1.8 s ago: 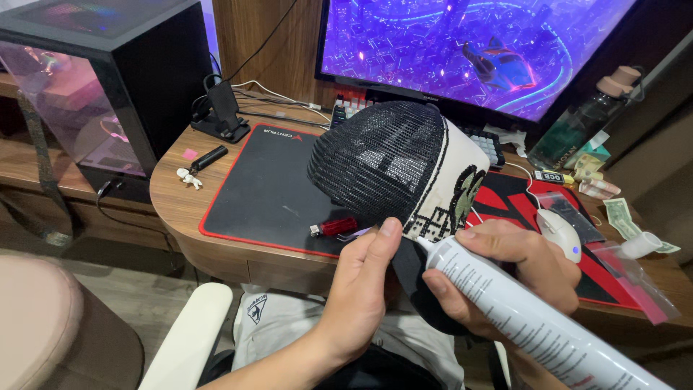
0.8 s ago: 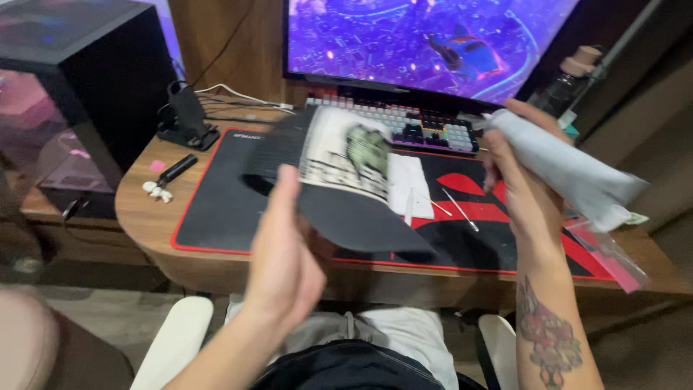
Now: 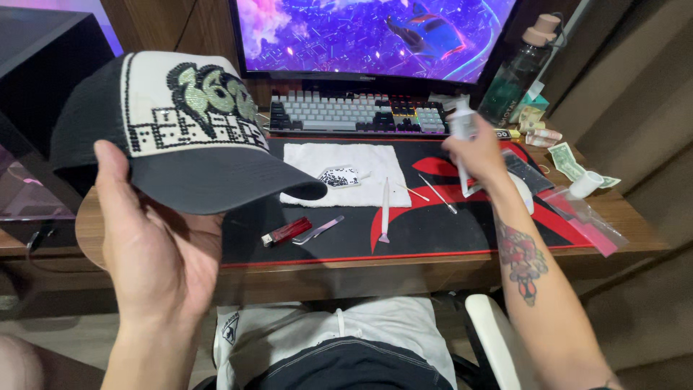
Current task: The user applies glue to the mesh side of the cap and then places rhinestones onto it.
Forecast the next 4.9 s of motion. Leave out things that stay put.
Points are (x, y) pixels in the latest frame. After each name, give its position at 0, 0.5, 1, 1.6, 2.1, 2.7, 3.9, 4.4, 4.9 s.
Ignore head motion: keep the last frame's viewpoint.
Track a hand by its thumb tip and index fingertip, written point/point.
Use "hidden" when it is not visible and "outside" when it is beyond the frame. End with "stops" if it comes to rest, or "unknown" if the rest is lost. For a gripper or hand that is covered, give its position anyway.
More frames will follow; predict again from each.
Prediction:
black and white mesh trucker cap: (179, 130) (157, 109) (200, 115) (279, 153) (348, 196) (374, 239) (369, 245) stops
B-7000 glue tube: (463, 135) (425, 161) stops
short cotton swab: (417, 194) (417, 194) (417, 194) (415, 202) (410, 218) (410, 225) (388, 247) (379, 249) (385, 252)
left hand: (103, 146)/(159, 108) (82, 124)/(141, 91) (130, 118)/(169, 76) (215, 153)/(263, 149) (302, 189)/(315, 246) (339, 206)/(342, 270) (353, 217)/(331, 278) (352, 217)/(326, 276) (351, 216)/(324, 275)
right hand: (445, 144)/(448, 121) (422, 125)/(419, 119) (378, 374)/(340, 371) (416, 182)/(419, 189) (431, 212)/(438, 210) (433, 215)/(435, 208) (403, 242)/(398, 242) (396, 243)/(395, 237) (402, 244)/(397, 245)

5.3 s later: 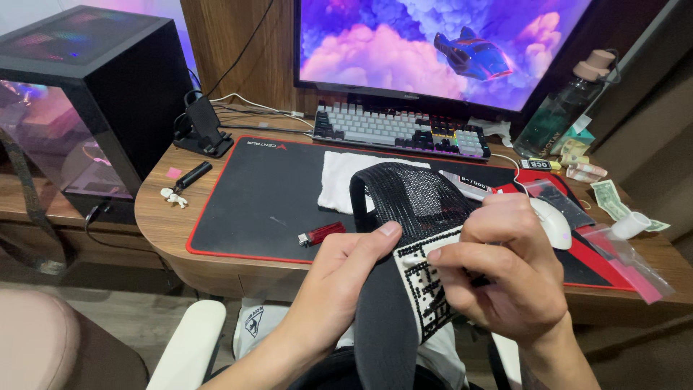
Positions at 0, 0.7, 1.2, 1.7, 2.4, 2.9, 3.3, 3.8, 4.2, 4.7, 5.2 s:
black and white mesh trucker cap: (409, 255) (413, 251) (391, 243) (285, 173) (261, 154) (256, 153) (261, 156) (263, 158) (293, 165) (379, 201) (384, 195)
short cotton swab: (424, 261) (459, 250) (509, 139) (457, 189) (458, 199) (459, 209) stops
white rhinestone picker pen with pink end: (417, 224) (417, 224) (417, 224) (417, 224) (448, 175) (417, 161) (405, 162) (404, 162) (454, 161) (541, 233) (523, 299)
left hand: (392, 226)/(362, 277) (390, 220)/(379, 279) (339, 194)/(347, 186) (218, 137)/(239, 132) (192, 132)/(218, 123) (187, 135)/(215, 124) (191, 136)/(214, 127) (196, 137)/(213, 129) (238, 145)/(277, 160) (341, 202)/(362, 249) (368, 229)/(361, 274)
right hand: (442, 253)/(436, 254) (475, 246)/(475, 239) (510, 144)/(510, 137) (452, 196)/(448, 189) (424, 172)/(435, 173) (393, 171)/(389, 171) (383, 178)/(380, 177) (384, 180)/(379, 181) (427, 162)/(423, 162) (462, 230)/(465, 223) (425, 259)/(426, 253)

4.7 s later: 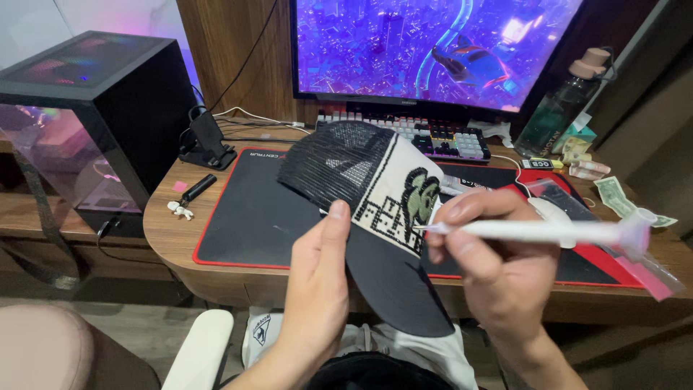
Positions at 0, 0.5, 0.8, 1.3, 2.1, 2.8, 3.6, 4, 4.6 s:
white rhinestone picker pen with pink end: (533, 231) (518, 297) (511, 303) (505, 302) (497, 300) (516, 305) (490, 289) (487, 289) (481, 291)
left hand: (337, 208)/(358, 253) (363, 233)/(358, 277) (363, 233)/(357, 278) (363, 233)/(357, 277) (363, 232)/(359, 276) (361, 229)/(357, 275) (359, 225)/(353, 270) stops
right hand: (452, 230)/(454, 224) (418, 261)/(419, 254) (414, 259)/(415, 253) (409, 259)/(412, 251) (406, 259)/(405, 251) (423, 259)/(423, 254) (404, 253)/(406, 246) (400, 252)/(402, 245) (399, 252)/(399, 245)

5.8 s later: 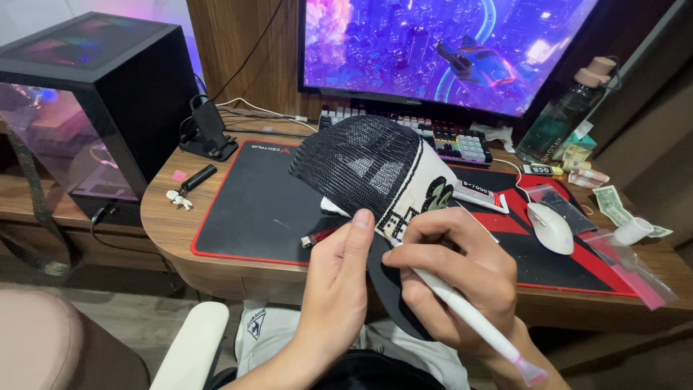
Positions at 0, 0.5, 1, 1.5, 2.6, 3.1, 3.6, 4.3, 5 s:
black and white mesh trucker cap: (379, 195) (368, 193) (266, 135) (266, 137) (258, 140) (263, 144) (283, 138) (293, 158) (292, 157)
white rhinestone picker pen with pink end: (468, 312) (525, 284) (432, 168) (416, 163) (416, 158) (427, 159) (445, 178) (428, 249) (425, 269)
left hand: (364, 217)/(356, 261) (337, 195)/(333, 243) (231, 138)/(282, 158) (227, 143)/(278, 153) (219, 144)/(267, 140) (224, 145)/(268, 141) (273, 168)/(276, 219) (324, 217)/(331, 264) (318, 215)/(324, 264)
right hand: (407, 261)/(389, 255) (448, 242)/(439, 237) (402, 176)/(401, 180) (389, 178)/(390, 182) (387, 160)/(387, 166) (399, 158)/(396, 159) (444, 180)/(427, 181) (390, 272)/(396, 251) (377, 290)/(385, 279)

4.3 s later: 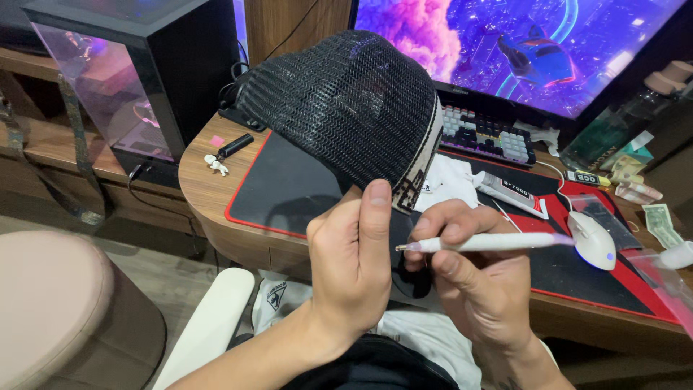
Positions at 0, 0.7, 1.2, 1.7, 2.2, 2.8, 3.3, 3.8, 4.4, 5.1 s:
black and white mesh trucker cap: (352, 130) (352, 128) (354, 127) (356, 131) (350, 133) (348, 133) (350, 129) (348, 126) (345, 135) (277, 92)
white rhinestone picker pen with pink end: (487, 243) (482, 263) (502, 262) (488, 237) (478, 220) (470, 219) (485, 246) (483, 287) (490, 221) (465, 149)
left hand: (379, 195)/(377, 245) (373, 192)/(369, 244) (380, 198)/(377, 245) (384, 203)/(382, 249) (369, 190)/(365, 238) (370, 191)/(364, 241) (381, 197)/(375, 244) (373, 189)/(366, 238) (361, 183)/(358, 230) (244, 106)/(263, 159)
right hand: (442, 262)/(449, 240) (424, 277)/(436, 267) (422, 270)/(435, 255) (423, 250)/(425, 242) (456, 224)/(445, 222) (466, 222)/(448, 223) (424, 256)/(429, 241) (413, 275)/(416, 272) (477, 227)/(476, 210) (432, 155)/(431, 152)

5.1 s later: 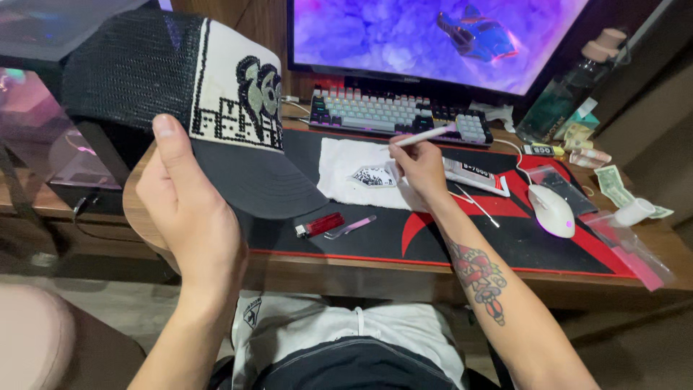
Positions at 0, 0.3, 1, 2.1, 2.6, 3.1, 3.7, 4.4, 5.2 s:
black and white mesh trucker cap: (195, 108) (201, 109) (214, 119) (368, 196) (362, 187) (362, 186) (360, 188) (371, 196) (228, 127)
white rhinestone picker pen with pink end: (422, 136) (399, 134) (391, 134) (529, 257) (515, 302) (510, 302) (506, 298) (546, 140) (387, 133)
left hand: (158, 129)/(192, 183) (162, 128)/(197, 183) (179, 130)/(197, 188) (335, 211)/(336, 262) (340, 226)/(346, 276) (340, 227)/(344, 278) (340, 225)/(343, 278) (323, 190)/(328, 243) (164, 131)/(207, 137)
right hand: (391, 146)/(390, 144) (377, 149)/(376, 151) (371, 155)/(372, 159) (426, 251)/(426, 237) (409, 261)/(408, 246) (407, 262)/(405, 248) (403, 258)/(401, 244) (499, 128)/(492, 135) (371, 148)/(370, 152)

